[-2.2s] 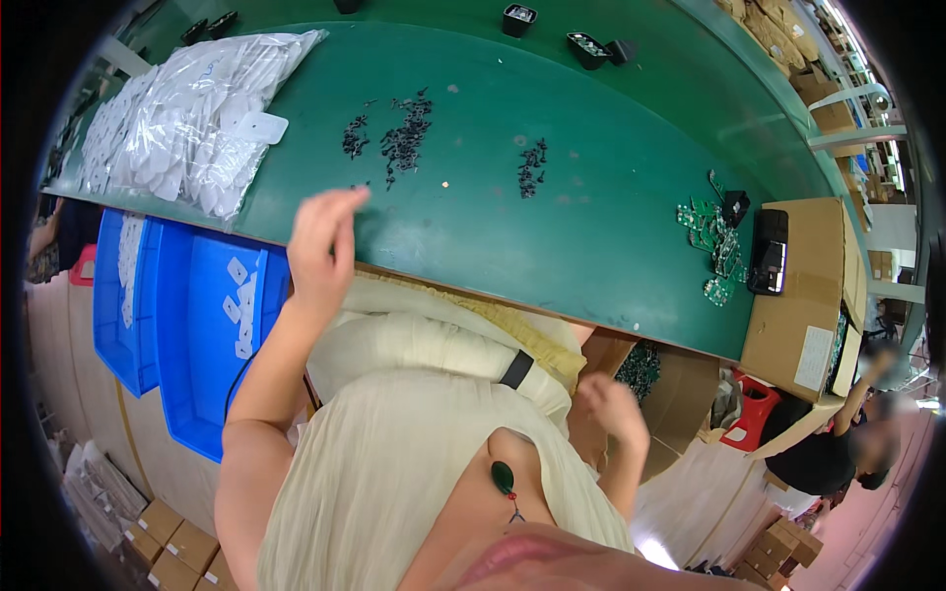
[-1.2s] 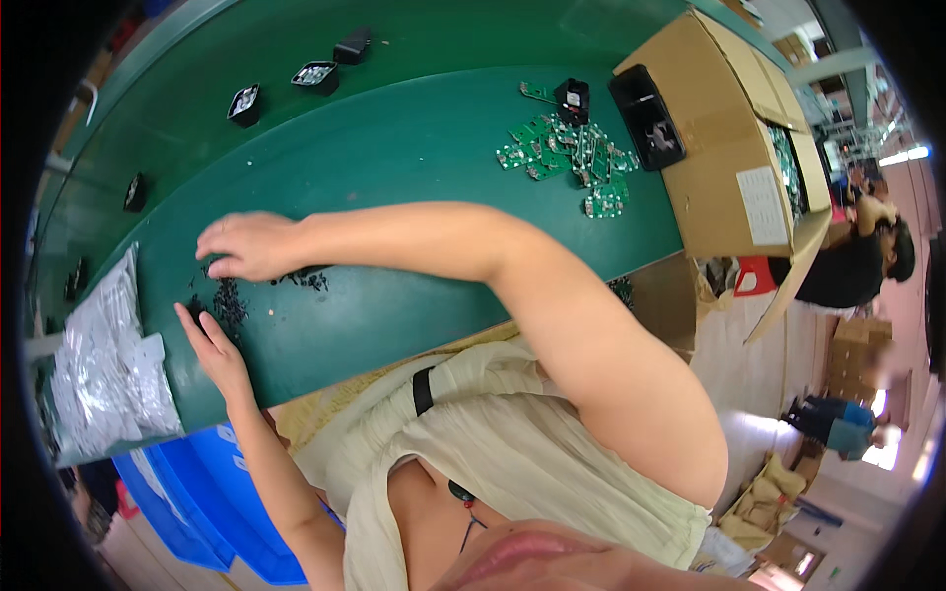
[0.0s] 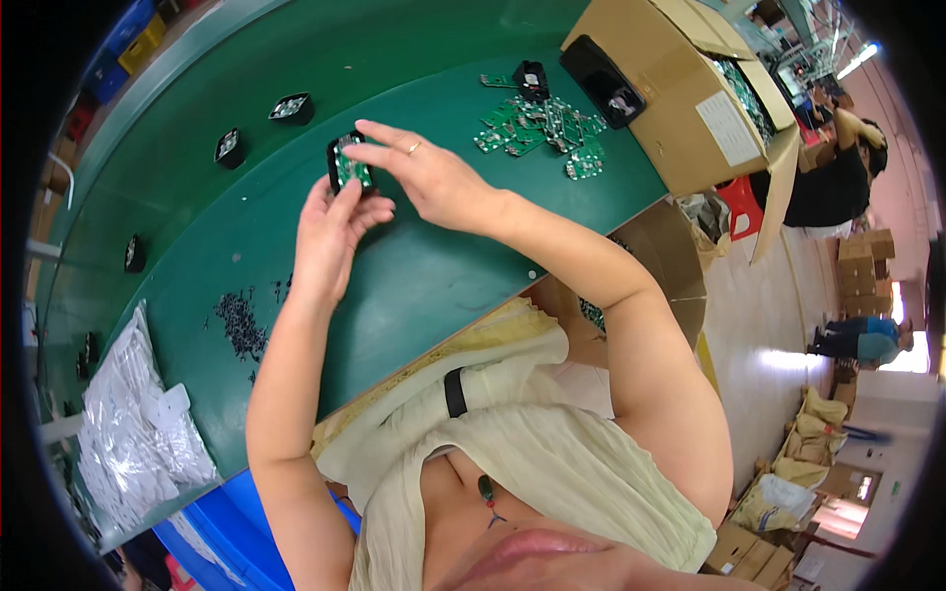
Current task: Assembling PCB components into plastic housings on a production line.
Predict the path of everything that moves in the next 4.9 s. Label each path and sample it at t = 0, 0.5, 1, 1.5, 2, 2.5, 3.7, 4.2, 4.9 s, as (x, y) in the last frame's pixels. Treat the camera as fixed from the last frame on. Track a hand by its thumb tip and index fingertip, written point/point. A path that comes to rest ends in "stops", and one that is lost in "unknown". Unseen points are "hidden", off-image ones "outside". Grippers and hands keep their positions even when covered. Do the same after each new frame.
black housing with fitted circuit board: (350, 163) (361, 56) (352, 70) (352, 70) (352, 70) (352, 70) hidden hidden hidden
black plastic housing with wires: (531, 80) (524, 74) (471, 170) (413, 291) (293, 258) (298, 262) (358, 353) (372, 391) (376, 388)
green circuit board: (497, 81) (497, 81) (497, 81) (497, 81) (481, 66) (319, 222) (351, 343) (370, 373) (371, 370)
left hand: (353, 173)/(362, 171) (371, 52)/(365, 68) (444, 120)/(468, 161) (413, 294)/(427, 266) (296, 246)/(302, 234) (294, 247)/(296, 238) (360, 350)/(348, 320) (375, 377)/(375, 356) (385, 377)/(373, 355)
right hand: (400, 172)/(358, 154) (511, 85)/(540, 60) (475, 200)/(486, 165) (470, 121)/(462, 124) (496, 66)/(495, 60) (340, 214)/(326, 211) (364, 329)/(351, 306) (386, 362)/(372, 352) (371, 350)/(367, 338)

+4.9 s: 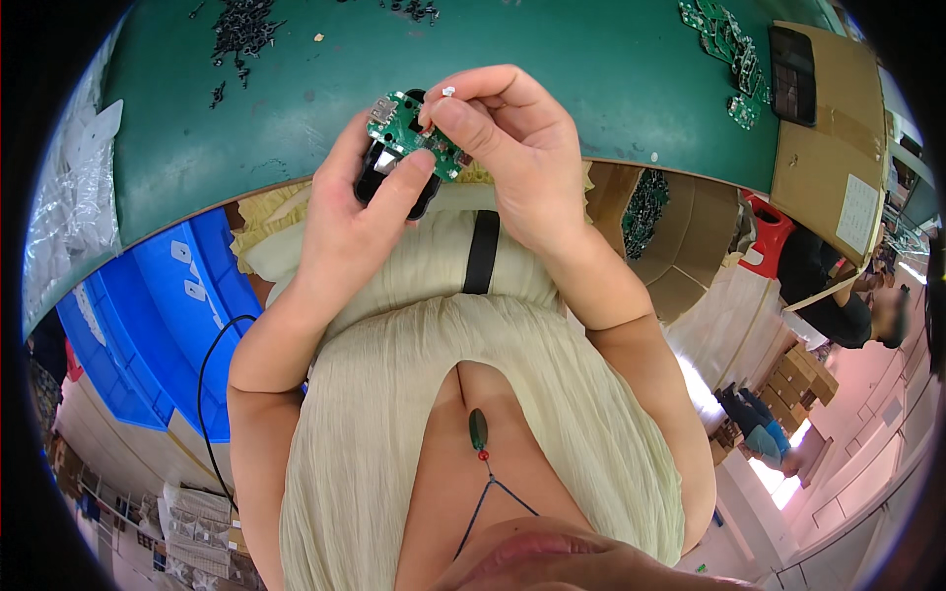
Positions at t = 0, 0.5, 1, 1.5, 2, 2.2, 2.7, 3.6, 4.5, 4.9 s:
black plastic housing with wires: (396, 165) (376, 152) (370, 157) (383, 188) (380, 179) (382, 179) (370, 167) stops
green circuit board: (415, 136) (400, 118) (402, 127) (430, 165) (424, 154) (423, 151) (408, 139) stops
left hand: (428, 155)/(418, 120) (417, 141)/(403, 79) (410, 150)/(409, 77) (428, 178)/(435, 132) (426, 171)/(426, 127) (423, 166)/(423, 122) (409, 158)/(421, 104) (400, 155)/(401, 93) (402, 154)/(414, 100) (402, 153)/(411, 92)
right hand: (445, 105)/(446, 87) (454, 123)/(450, 102) (458, 95)/(454, 91) (446, 112)/(436, 106) (426, 120)/(432, 104) (431, 124)/(441, 109) (459, 134)/(446, 121) (453, 146)/(440, 123) (447, 125)/(448, 112) (460, 106)/(445, 102)

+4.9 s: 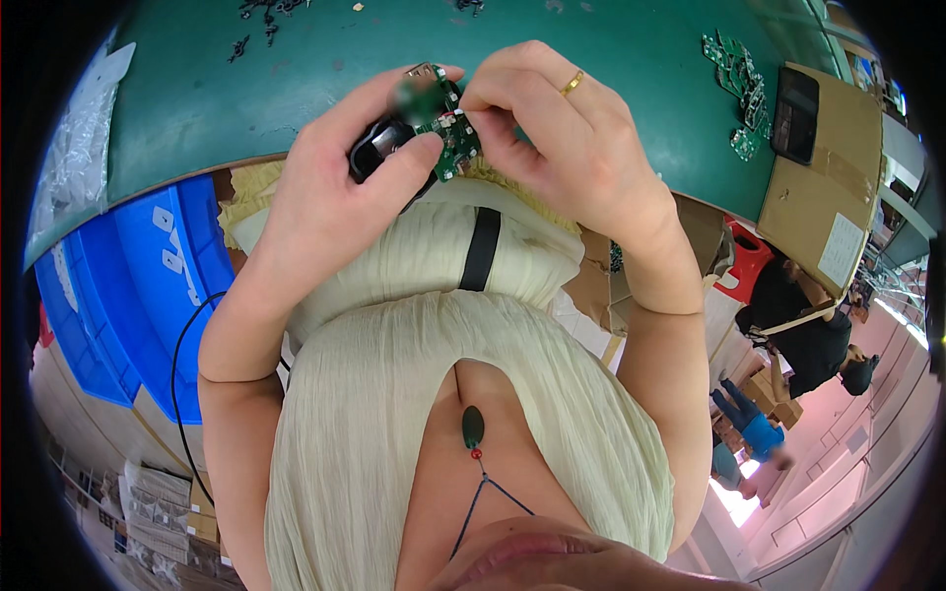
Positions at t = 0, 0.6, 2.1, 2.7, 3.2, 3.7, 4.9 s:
green circuit board: (439, 121) (436, 124) (430, 130) (420, 130) (429, 134) (433, 135) (422, 127)
left hand: (429, 139)/(447, 80) (420, 144)/(444, 82) (429, 138)/(441, 93) (412, 148)/(435, 94) (418, 153)/(437, 88) (419, 156)/(444, 92) (413, 145)/(435, 81)
right hand: (492, 102)/(483, 95) (480, 130)/(476, 111) (468, 158)/(464, 131) (459, 131)/(450, 117) (463, 135)/(469, 123) (477, 138)/(466, 128) (460, 129)/(456, 112)

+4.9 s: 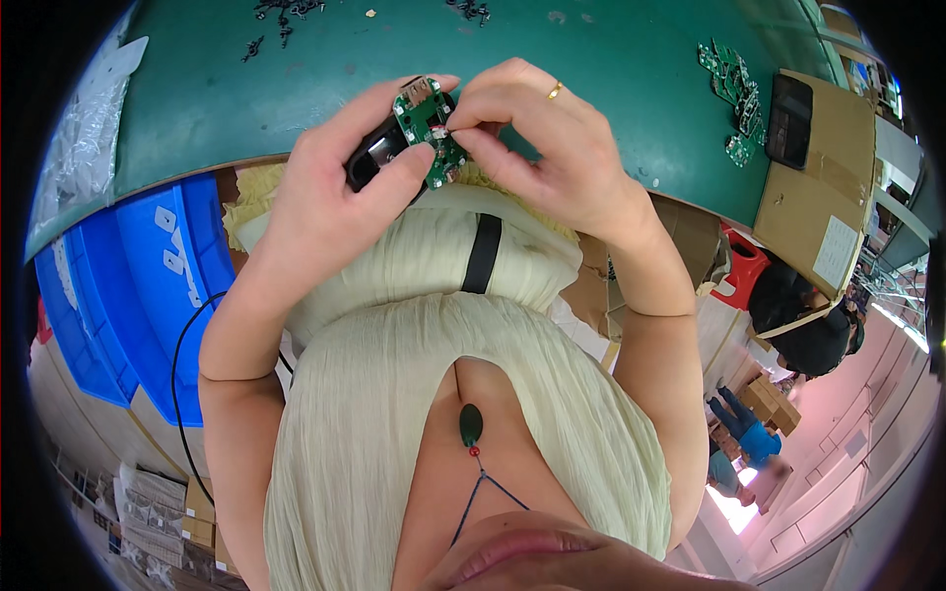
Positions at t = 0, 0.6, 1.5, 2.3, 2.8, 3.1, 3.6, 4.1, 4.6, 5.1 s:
black plastic housing with wires: (386, 152) (387, 157) (393, 166) (379, 145) (382, 122) (372, 86) (392, 80) (379, 94) (384, 84) (415, 97)
green circuit board: (430, 130) (429, 125) (432, 130) (416, 113) (424, 96) (420, 82) (430, 77) (417, 97) (414, 117) (429, 116)
left hand: (422, 147)/(444, 87) (409, 151)/(438, 75) (417, 152)/(454, 76) (413, 121)/(434, 66) (404, 125)/(410, 30) (395, 97)/(379, 15) (405, 100)/(387, 23) (384, 68)/(403, 49) (398, 86)/(408, 53) (407, 98)/(424, 61)
right hand: (467, 132)/(464, 116) (462, 143)/(460, 127) (448, 151)/(471, 106) (452, 120)/(457, 68) (449, 119)/(456, 65) (468, 92)/(471, 78) (432, 128)/(466, 70) (415, 156)/(449, 89) (433, 139)/(449, 101) (451, 124)/(452, 111)

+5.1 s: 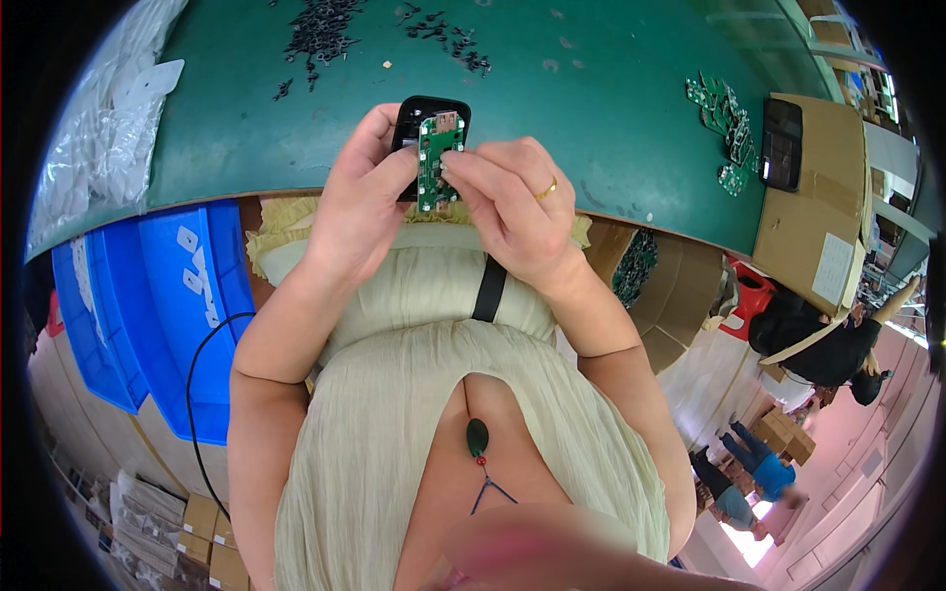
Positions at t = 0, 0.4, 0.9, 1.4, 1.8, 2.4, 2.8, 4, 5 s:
black plastic housing with wires: (427, 142) (444, 145) (431, 143) (429, 149) (430, 147) (427, 150) (431, 147) (426, 145) (475, 56)
green circuit board: (439, 160) (447, 145) (443, 140) (439, 145) (443, 144) (429, 147) (438, 146) (424, 144) (479, 54)
left hand: (420, 142)/(435, 109) (419, 135)/(445, 110) (435, 153)/(435, 104) (430, 157)/(429, 103) (435, 159)/(426, 100) (415, 148)/(425, 106) (425, 153)/(426, 94) (410, 142)/(419, 96) (450, 67)/(450, 22)
right hand: (459, 167)/(459, 155) (470, 153)/(467, 135) (470, 174)/(462, 141) (464, 176)/(459, 149) (472, 181)/(462, 156) (459, 177)/(449, 148) (466, 178)/(460, 149) (436, 170)/(448, 100) (458, 107)/(512, 20)

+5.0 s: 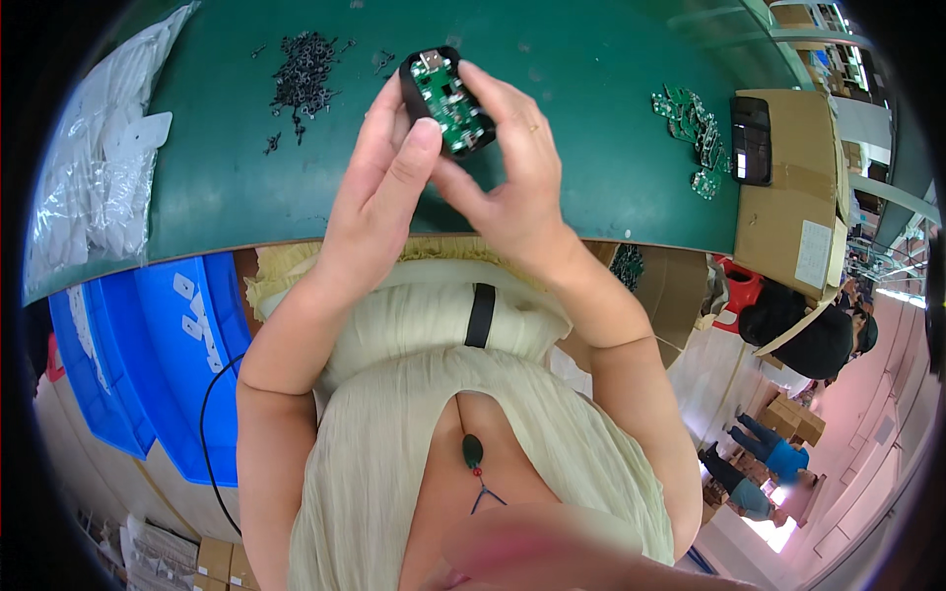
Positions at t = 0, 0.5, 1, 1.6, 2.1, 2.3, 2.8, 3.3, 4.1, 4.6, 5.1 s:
black plastic housing with wires: (446, 102) outside outside outside outside outside outside outside hidden hidden hidden
green circuit board: (449, 102) outside outside outside outside outside outside hidden hidden hidden hidden
white plastic cover: (146, 131) (146, 131) (146, 131) (146, 131) (166, 127) (178, 121) (196, 109) (219, 125) (352, 222) (353, 221) (361, 203)
small black plastic pin: hidden hidden hidden hidden (324, 75) (339, 63) (362, 117) (372, 140) (370, 202) (362, 207) (367, 192)
left hand: (424, 120)/(420, 71) (305, 224)/(274, 166) (212, 323)/(203, 312) (167, 328)/(156, 328) (154, 133)/(139, 112) (156, 129)/(147, 107) (197, 111)/(170, 96) (217, 113)/(211, 99) (359, 215)/(357, 198) (356, 218)/(354, 202) (360, 232)/(364, 192)
right hand: (435, 153)/(477, 65) outside (379, 55)/(368, 14) (336, 78)/(333, 70) (327, 65)/(336, 56) (355, 62)/(350, 59) (376, 113)/(381, 110) (388, 140)/(388, 130) (387, 206)/(387, 177) (382, 204)/(386, 186) (390, 208)/(394, 200)

